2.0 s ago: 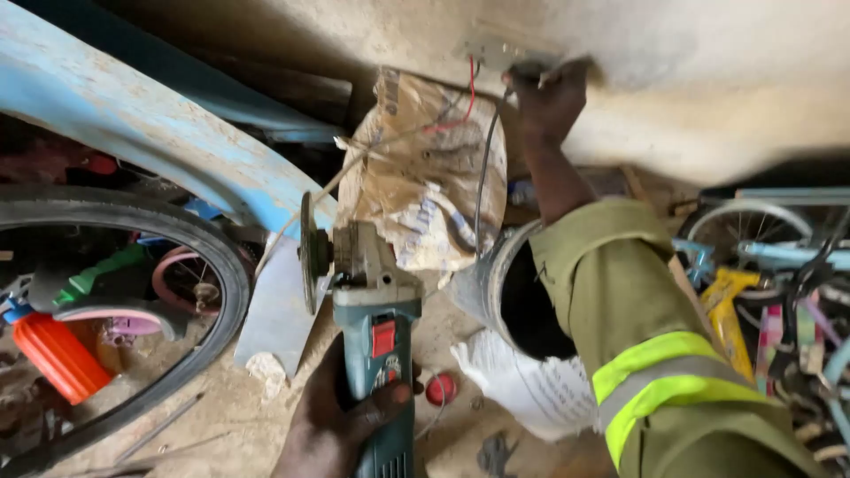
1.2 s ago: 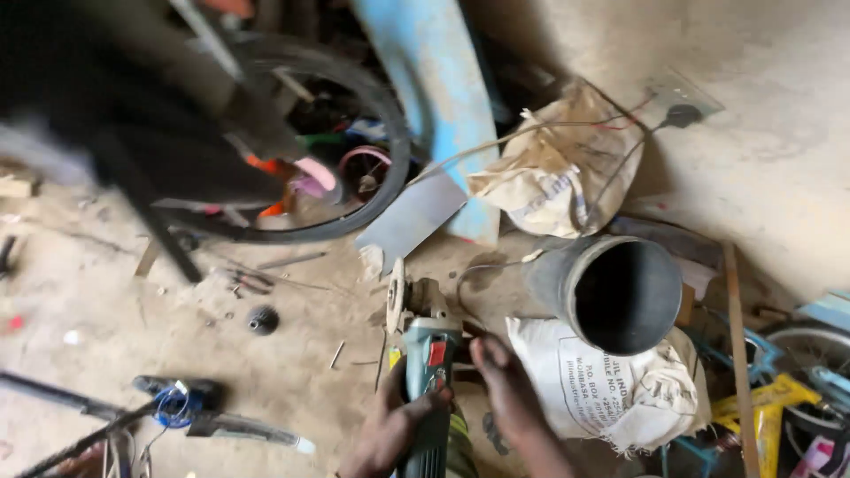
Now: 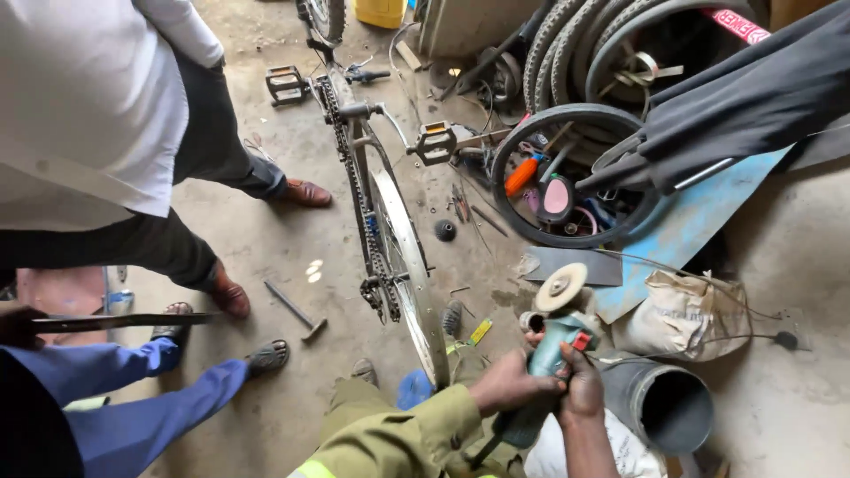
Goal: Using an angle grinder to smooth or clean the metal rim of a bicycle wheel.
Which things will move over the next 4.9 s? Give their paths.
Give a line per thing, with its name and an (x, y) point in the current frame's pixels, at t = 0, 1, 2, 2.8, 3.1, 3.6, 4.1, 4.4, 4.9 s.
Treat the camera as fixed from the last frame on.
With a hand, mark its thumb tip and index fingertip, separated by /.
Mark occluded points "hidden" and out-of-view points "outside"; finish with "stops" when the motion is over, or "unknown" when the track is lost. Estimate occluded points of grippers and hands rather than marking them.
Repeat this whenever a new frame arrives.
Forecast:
teal angle grinder: (545, 365) outside outside outside outside outside outside outside outside
silver bicycle wheel without tire: (404, 281) (470, 396) (514, 422) outside (535, 477) (471, 450) outside outside outside
left hand: (553, 387)/(541, 380) (481, 438)/(488, 411) (492, 467)/(514, 454) outside outside outside outside stops
right hand: (563, 348)/(545, 333) outside outside outside outside outside outside outside outside

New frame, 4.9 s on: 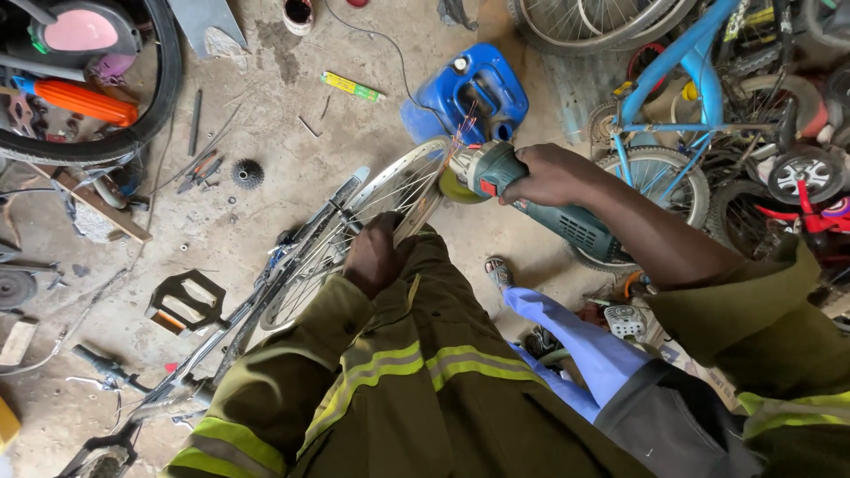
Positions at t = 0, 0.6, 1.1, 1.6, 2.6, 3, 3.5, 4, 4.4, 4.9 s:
left hand: (414, 242)/(404, 220) (418, 244)/(407, 223) (422, 245)/(409, 224) (422, 244)/(411, 223) (424, 244)/(411, 223) (426, 244)/(413, 221) stops

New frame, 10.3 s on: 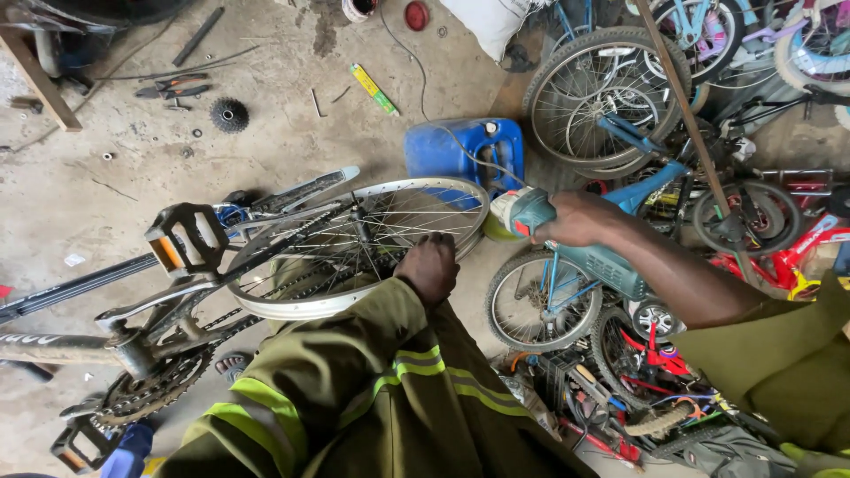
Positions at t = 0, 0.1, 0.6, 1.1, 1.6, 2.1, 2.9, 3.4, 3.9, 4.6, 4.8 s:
teal angle grinder: (563, 236) (563, 236) (608, 248) (597, 259) (581, 245) (576, 229) (570, 220) stops
right hand: (531, 241)/(553, 213) (533, 243)/(554, 215) (587, 244)/(604, 214) (575, 261)/(585, 227) (561, 242)/(573, 209) (553, 231)/(570, 196) (544, 224)/(562, 190) stops

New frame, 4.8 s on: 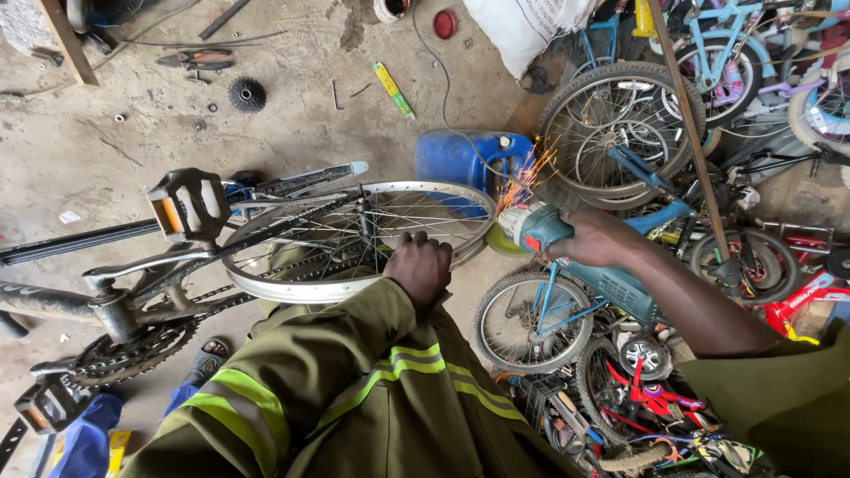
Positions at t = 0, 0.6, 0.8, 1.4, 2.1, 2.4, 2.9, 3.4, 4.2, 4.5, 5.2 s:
left hand: (441, 263)/(437, 263) (442, 264)/(439, 262) (442, 264)/(440, 263) (442, 264)/(440, 263) (456, 277)/(445, 262) (459, 274)/(449, 262) stops
right hand: (545, 252)/(565, 220) (542, 253)/(566, 222) (541, 255)/(566, 223) (543, 254)/(564, 226) (559, 258)/(581, 230) (559, 255)/(580, 223) (551, 248)/(568, 218) stops

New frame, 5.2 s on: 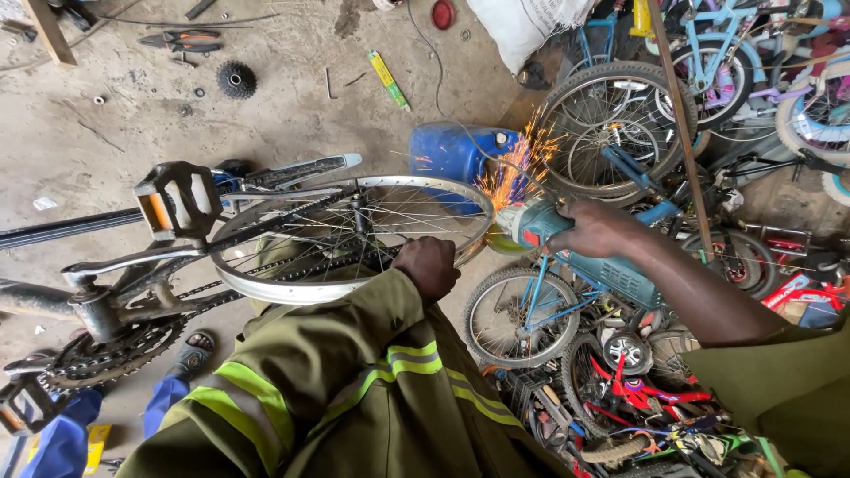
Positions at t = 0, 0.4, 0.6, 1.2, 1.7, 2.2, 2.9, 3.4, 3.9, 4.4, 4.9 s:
teal angle grinder: (570, 246) (571, 245) (570, 244) (572, 245) (573, 243) (570, 239) (580, 235) (601, 242) (592, 249) (586, 241) (577, 238)
left hand: (452, 275)/(442, 268) (452, 275)/(443, 266) (452, 274)/(443, 265) (452, 274)/(443, 266) (453, 272)/(444, 265) (452, 274)/(443, 267) (451, 270)/(442, 260) (445, 267)/(435, 241) (437, 267)/(428, 247) (437, 265)/(425, 250) (435, 269)/(425, 255)
right hand: (546, 246)/(565, 217) (548, 244)/(565, 215) (548, 245)/(566, 216) (546, 245)/(564, 215) (543, 246)/(564, 215) (543, 241)/(565, 211) (552, 234)/(574, 205) (578, 241)/(592, 205) (569, 246)/(580, 209) (557, 243)/(575, 205) (554, 237)/(570, 203)

